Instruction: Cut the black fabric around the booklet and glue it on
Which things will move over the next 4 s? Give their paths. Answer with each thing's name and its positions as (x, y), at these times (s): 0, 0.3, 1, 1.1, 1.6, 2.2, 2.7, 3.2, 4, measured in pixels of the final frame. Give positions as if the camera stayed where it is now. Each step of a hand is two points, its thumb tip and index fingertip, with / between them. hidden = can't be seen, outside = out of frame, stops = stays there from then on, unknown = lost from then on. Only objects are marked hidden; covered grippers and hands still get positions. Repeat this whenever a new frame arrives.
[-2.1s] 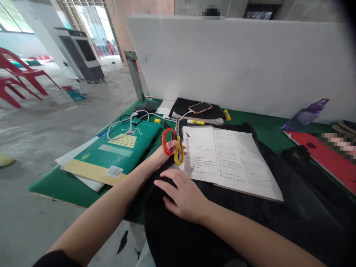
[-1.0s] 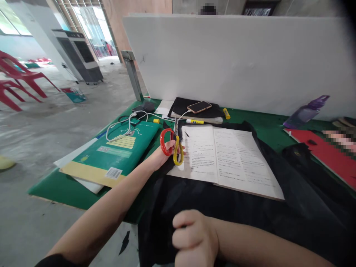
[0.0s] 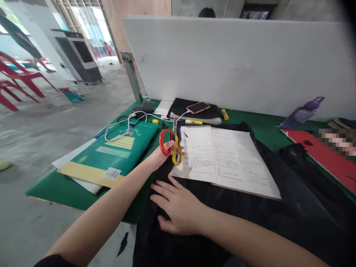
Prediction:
scissors with red and yellow handles: (174, 140) (174, 140) (174, 140) (173, 140) (174, 139) (170, 136) (139, 137) (130, 140) (163, 142)
left hand: (175, 141)/(179, 151) (175, 141)/(179, 151) (176, 141)/(178, 151) (176, 140)/(178, 151) (176, 142)/(178, 152) (174, 140)/(180, 144) (155, 151)/(153, 147) (150, 157)/(149, 144) (162, 154)/(159, 146)
right hand: (158, 219)/(151, 197) (159, 223)/(149, 201) (153, 224)/(153, 213) (151, 213)/(155, 214) (140, 230)/(140, 229) (142, 231)/(145, 231) stops

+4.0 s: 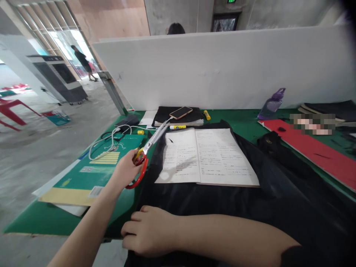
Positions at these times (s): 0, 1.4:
scissors with red and yellow handles: (145, 152) (156, 142)
left hand: (145, 163)/(142, 156) (154, 153)/(147, 147)

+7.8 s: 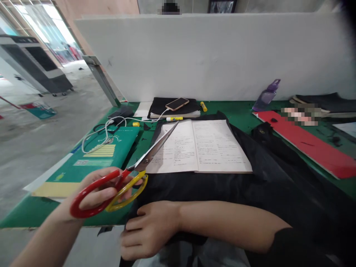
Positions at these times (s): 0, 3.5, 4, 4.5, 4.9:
scissors with red and yellow handles: (131, 171) hidden hidden (117, 189) (122, 189)
large black fabric sheet: (229, 188) (226, 196) stops
right hand: (127, 247)/(132, 247) (136, 224)/(131, 223) (129, 225)/(131, 231) stops

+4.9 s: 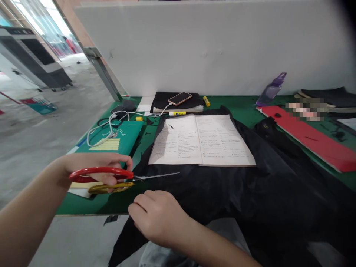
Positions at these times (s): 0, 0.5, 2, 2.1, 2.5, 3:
scissors with red and yellow handles: (131, 179) (135, 179) hidden hidden (138, 182) (166, 169)
large black fabric sheet: (232, 185) (232, 185) (238, 190) stops
right hand: (137, 213)/(139, 219) (136, 214)/(139, 219) (181, 196)/(181, 174) (181, 196)/(181, 174) (184, 196)/(180, 184) (161, 210)/(161, 213)

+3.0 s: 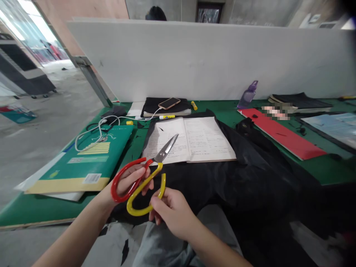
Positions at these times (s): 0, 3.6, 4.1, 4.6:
scissors with red and yellow handles: (154, 164) (143, 172) (141, 171) (145, 170)
large black fabric sheet: (219, 180) (215, 174) stops
left hand: (146, 170)/(147, 179) (137, 170)/(141, 173) (134, 169)/(139, 171) (135, 176)/(141, 173)
right hand: (150, 199)/(150, 203) (145, 206)/(146, 209) (146, 208)/(148, 211) (145, 209)/(147, 212)

